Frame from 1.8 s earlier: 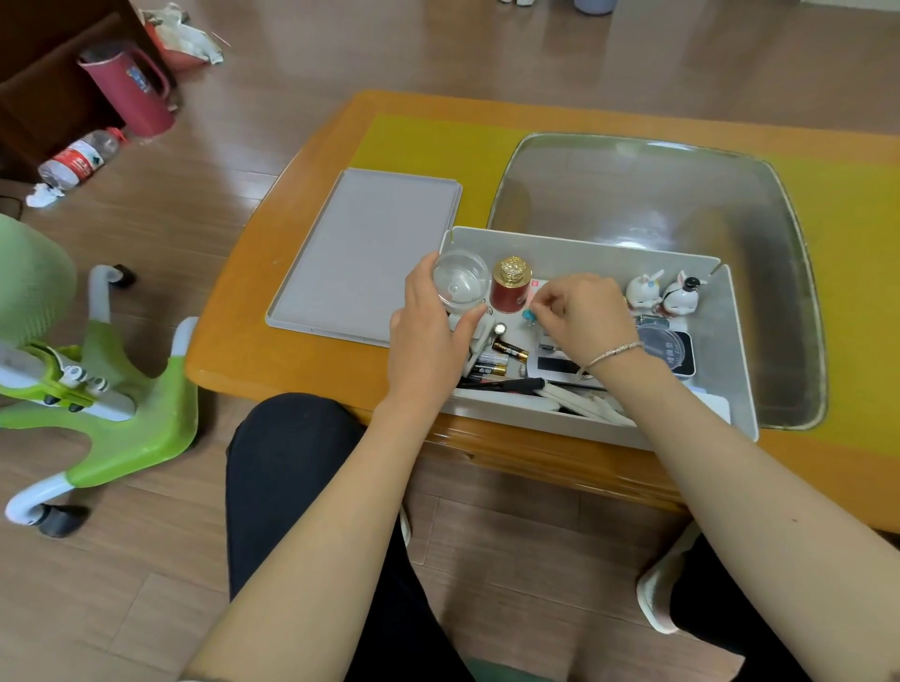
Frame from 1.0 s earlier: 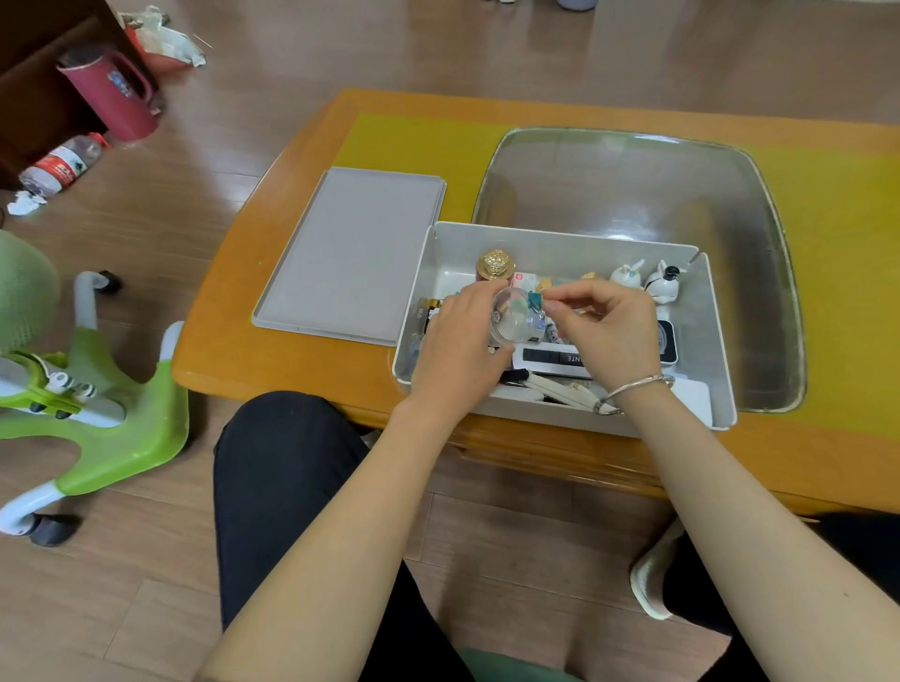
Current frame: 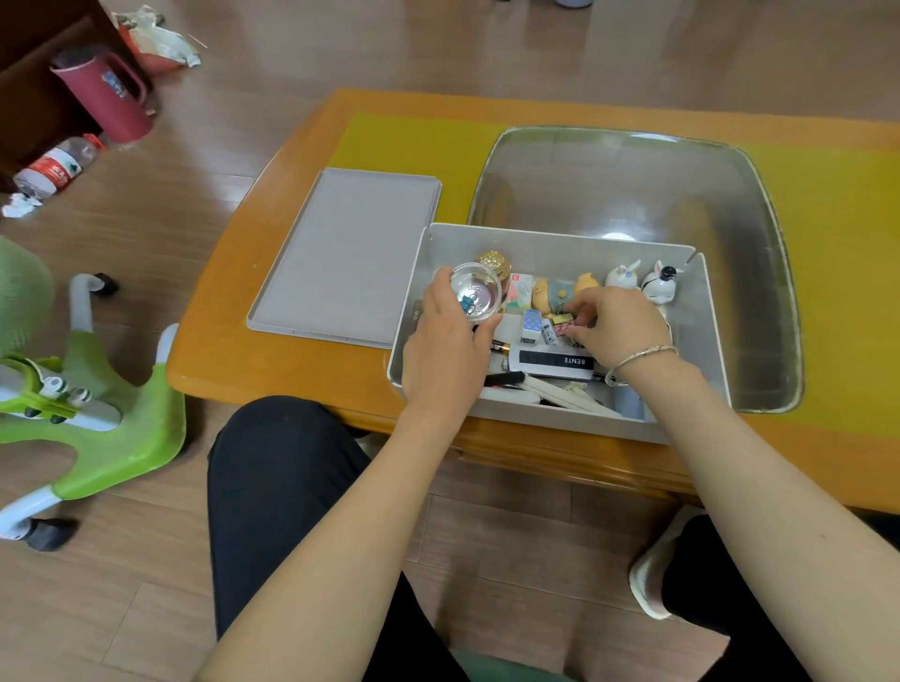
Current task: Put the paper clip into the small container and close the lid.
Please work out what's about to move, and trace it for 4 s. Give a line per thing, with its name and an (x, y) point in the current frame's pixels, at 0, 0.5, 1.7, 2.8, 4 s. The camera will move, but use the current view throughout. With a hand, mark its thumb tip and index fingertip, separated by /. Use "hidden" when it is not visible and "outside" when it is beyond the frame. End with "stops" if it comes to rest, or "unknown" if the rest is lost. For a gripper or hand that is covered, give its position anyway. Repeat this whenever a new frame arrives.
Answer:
small clear plastic container: (475, 293) (478, 292) (507, 308) (501, 306) (465, 292)
teal binder clip: (467, 302) (468, 302) (513, 319) (512, 296) (475, 300)
pink and yellow binder clips: (562, 322) (558, 323) (553, 300) (541, 288) (457, 294)
left hand: (495, 310)/(446, 264) (498, 309)/(449, 264) (522, 329)/(487, 273) (529, 320)/(483, 292) (480, 321)/(444, 263)
right hand: (567, 326)/(566, 311) (561, 318)/(563, 320) (563, 292)/(552, 300) (560, 272)/(559, 271) (555, 289)/(547, 286)

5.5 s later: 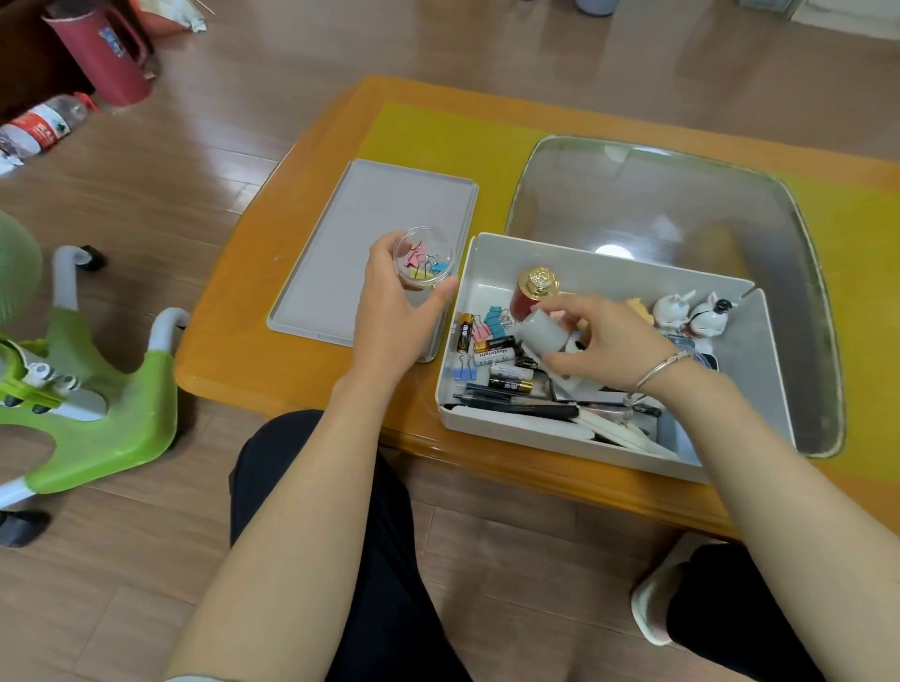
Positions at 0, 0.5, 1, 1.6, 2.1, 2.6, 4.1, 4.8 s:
small clear plastic container: (422, 260) (421, 260) (439, 265) (441, 265) (445, 265) (456, 266) (486, 284) (493, 299)
pink and yellow binder clips: (416, 260) (416, 260) (434, 265) (435, 265) (438, 266) (445, 263) (475, 278) (483, 303)
teal binder clip: (495, 316) (495, 316) (495, 316) (495, 316) (506, 311) (517, 305) (491, 287) (506, 306)
teal binder clip: hidden hidden hidden hidden hidden hidden (537, 266) (502, 275)
gray cylindrical gadget: (553, 345) (497, 377) stops
left hand: (455, 280)/(405, 233) (452, 277)/(405, 234) (466, 288)/(427, 236) (468, 287)/(431, 238) (471, 290)/(434, 238) (477, 293)/(443, 225) (501, 316)/(481, 247) (521, 325)/(498, 264)
right hand: (541, 356)/(531, 311) (510, 320)/(512, 315) (499, 326)/(493, 321) (513, 330)/(509, 324) (509, 345)/(514, 342) (526, 311)/(531, 321) (553, 266)/(551, 257) (517, 284)/(504, 279)

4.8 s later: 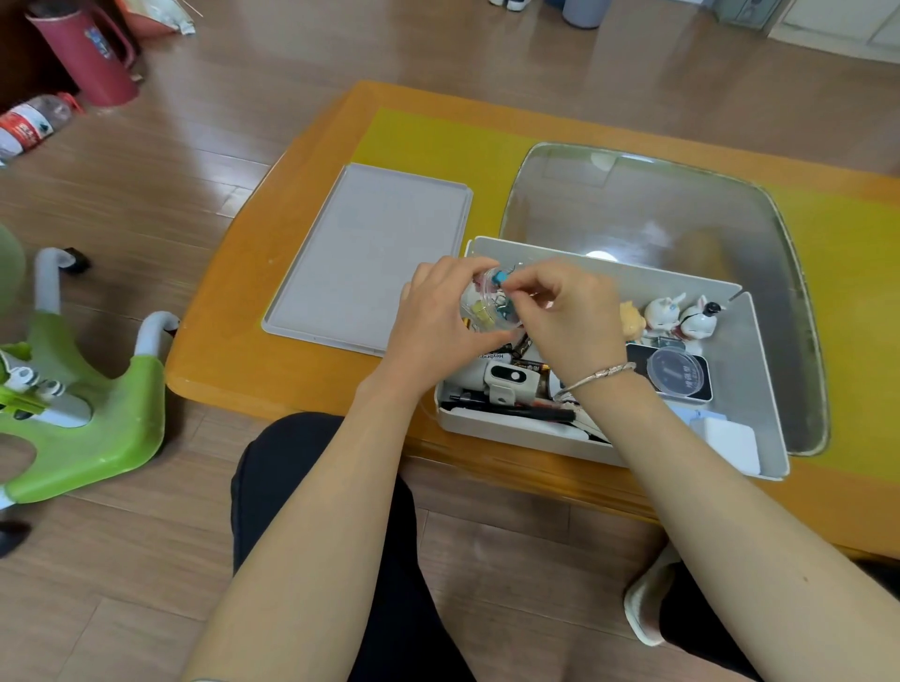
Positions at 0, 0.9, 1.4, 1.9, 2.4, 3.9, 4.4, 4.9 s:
small clear plastic container: (491, 301) (489, 296) (435, 255) (452, 261) (467, 270) (491, 285) (449, 257) (432, 255)
pink and yellow binder clips: (481, 305) (481, 294) (424, 259) (440, 267) (456, 273) hidden hidden hidden
teal binder clip: (505, 308) (503, 306) (452, 255) hidden hidden hidden hidden hidden
teal binder clip: (501, 277) (496, 282) (434, 241) (446, 249) (464, 256) (485, 271) (441, 246) (426, 244)
pink binder clip: (477, 336) (477, 336) (477, 336) (477, 336) (511, 302) (496, 293) (437, 262) (424, 262)
gray cylindrical gadget: (499, 378) (499, 378) (499, 378) (499, 378) (499, 378) (499, 378) (491, 380) (527, 329)
left hand: (519, 327)/(496, 266) (516, 318)/(488, 263) (463, 273)/(419, 217) (471, 281)/(446, 218) (487, 295)/(466, 241) (513, 301)/(486, 243) (472, 274)/(428, 218) (461, 268)/(413, 218)
right hand: (515, 287)/(502, 282) (516, 284)/(502, 259) (522, 288)/(516, 266) (485, 327)/(479, 315) (508, 291)/(515, 301) (509, 298)/(486, 278) (490, 362)/(498, 337) (533, 338)/(530, 334)

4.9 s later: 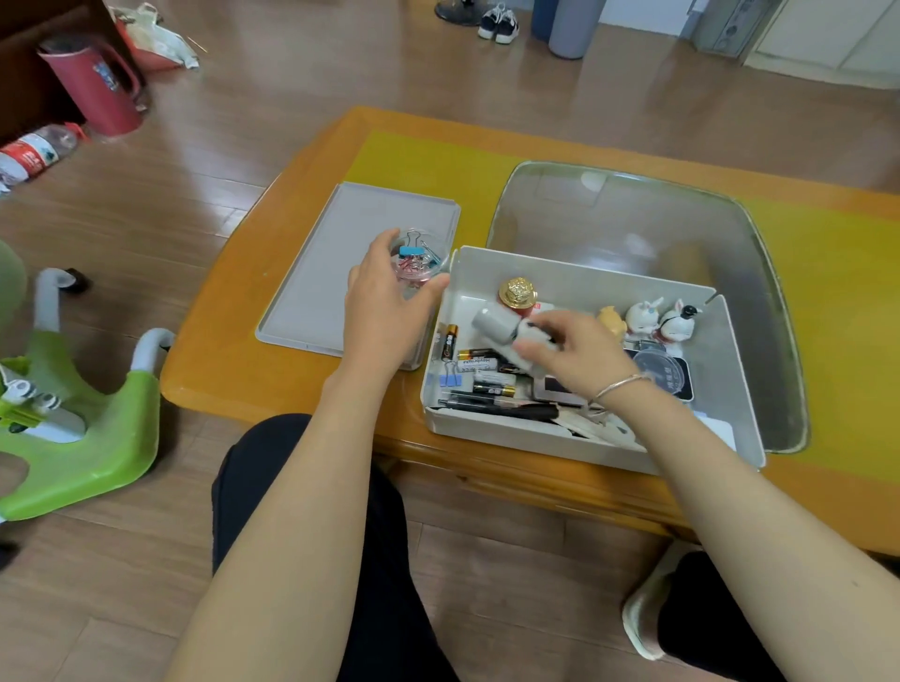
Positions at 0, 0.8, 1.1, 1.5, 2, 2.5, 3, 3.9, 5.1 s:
small clear plastic container: (418, 262) (402, 268) (401, 277) (393, 275) (434, 279) (489, 315) (522, 330) (464, 311) (554, 343)
round clear plastic lid: (660, 373) (660, 373) (660, 373) (660, 373) (660, 373) (660, 373) (660, 373) (660, 373) (640, 358)
teal binder clip: (412, 252) (405, 262) (393, 267) (390, 266) (428, 271) (488, 303) (518, 323) (460, 302) (547, 338)
pink binder clip: (409, 267) (393, 275) (393, 285) (385, 282) (423, 285) hidden hidden hidden hidden
blue binder clip: (450, 378) (450, 378) (450, 378) (454, 383) (487, 285) (504, 322) (539, 338) (483, 309) (570, 349)
gray cylindrical gadget: (510, 332) (510, 355) (467, 342) (485, 348) (521, 358) stops
black and white rectangular box: (557, 388) (557, 388) (557, 388) (557, 388) (557, 388) (557, 388) (557, 388) (590, 392) (646, 414)
left hand: (445, 274)/(400, 228) (431, 281)/(382, 240) (424, 300)/(385, 245) (421, 282)/(372, 243) (457, 306)/(423, 247) (508, 341)/(489, 273) (545, 351)/(514, 297) (492, 325)/(441, 262) (582, 362)/(535, 291)
right hand: (516, 340)/(514, 337) (513, 327)/(514, 349) (481, 341)/(465, 337) (454, 352)/(450, 353) (499, 288)/(503, 283) (516, 321)/(507, 321) (574, 339)/(527, 320) (573, 400)/(568, 365) (624, 372)/(667, 365)

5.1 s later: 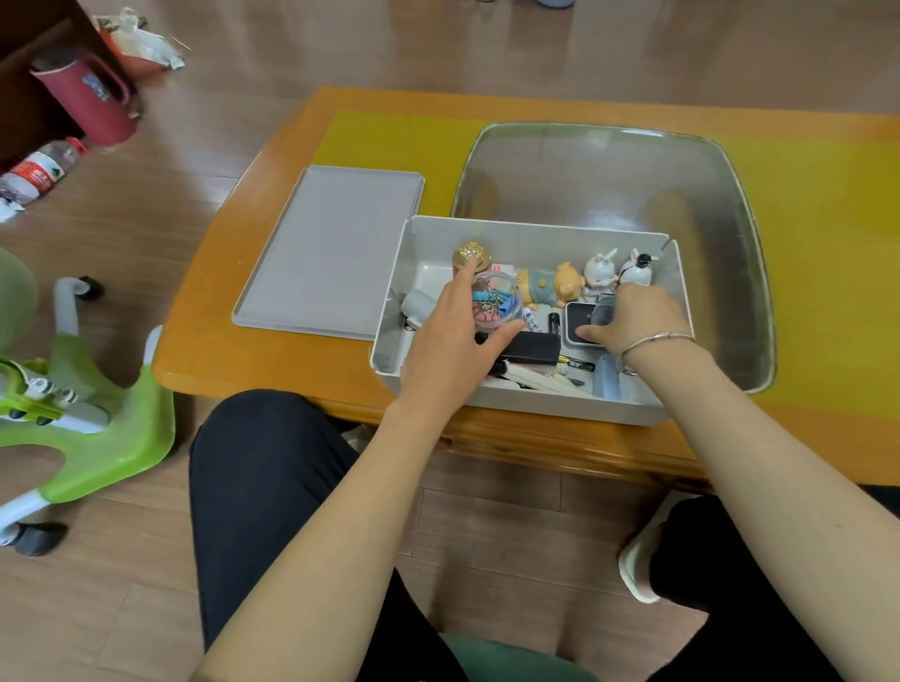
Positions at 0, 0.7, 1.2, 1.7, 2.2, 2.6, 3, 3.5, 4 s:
round clear plastic lid: (605, 312) (589, 269) (504, 298) (498, 289) (506, 306) (500, 302) (494, 293) (499, 293) (512, 302)
left hand: (520, 317)/(473, 253) (523, 317)/(519, 262) (514, 327)/(497, 280) (512, 325)/(483, 264) (490, 296)/(488, 288) (483, 295)/(480, 287) (478, 287)/(474, 280) (484, 290)/(477, 277) (490, 283)/(494, 284)
right hand: (580, 325)/(619, 315) (557, 279)/(588, 272) (486, 328)/(499, 262) (505, 286)/(508, 249) (509, 310)/(506, 281) (514, 296)/(497, 294) (499, 318)/(494, 285) (501, 315)/(499, 274) (526, 282)/(506, 274)

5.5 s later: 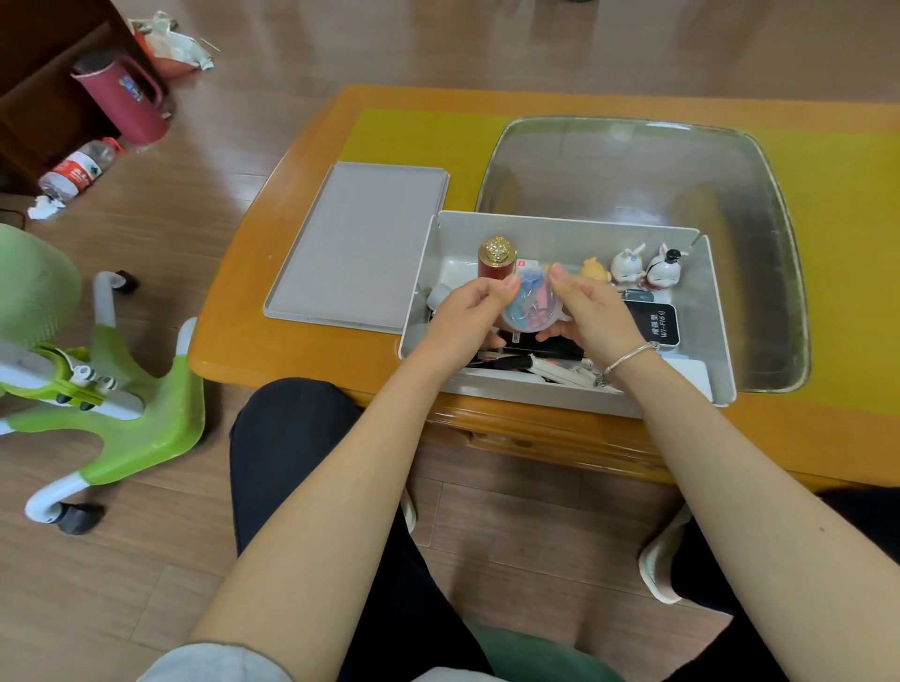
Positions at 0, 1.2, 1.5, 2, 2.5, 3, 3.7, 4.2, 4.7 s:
small clear plastic container: (530, 302) (531, 305) (535, 303) (517, 291) (511, 288) (504, 298) (503, 294) (497, 293) (501, 285)
round clear plastic lid: (530, 300) (531, 304) (534, 301) (519, 289) (520, 288) (515, 298) (513, 293) (505, 292) (512, 283)
left hand: (513, 275)/(519, 294) (514, 281)/(514, 285) (512, 280)/(514, 291) (506, 268)/(496, 284) (477, 250)/(493, 267) (478, 249)/(512, 288) (487, 260)/(505, 267) (476, 251)/(500, 269) (484, 255)/(505, 269)
right hand: (548, 268)/(522, 292) (548, 279)/(532, 285) (544, 273)/(527, 293) (525, 279)/(527, 249) (492, 316)/(508, 254) (507, 328)/(498, 257) (506, 276)/(500, 306) (491, 265)/(493, 261) (497, 294)/(496, 270)

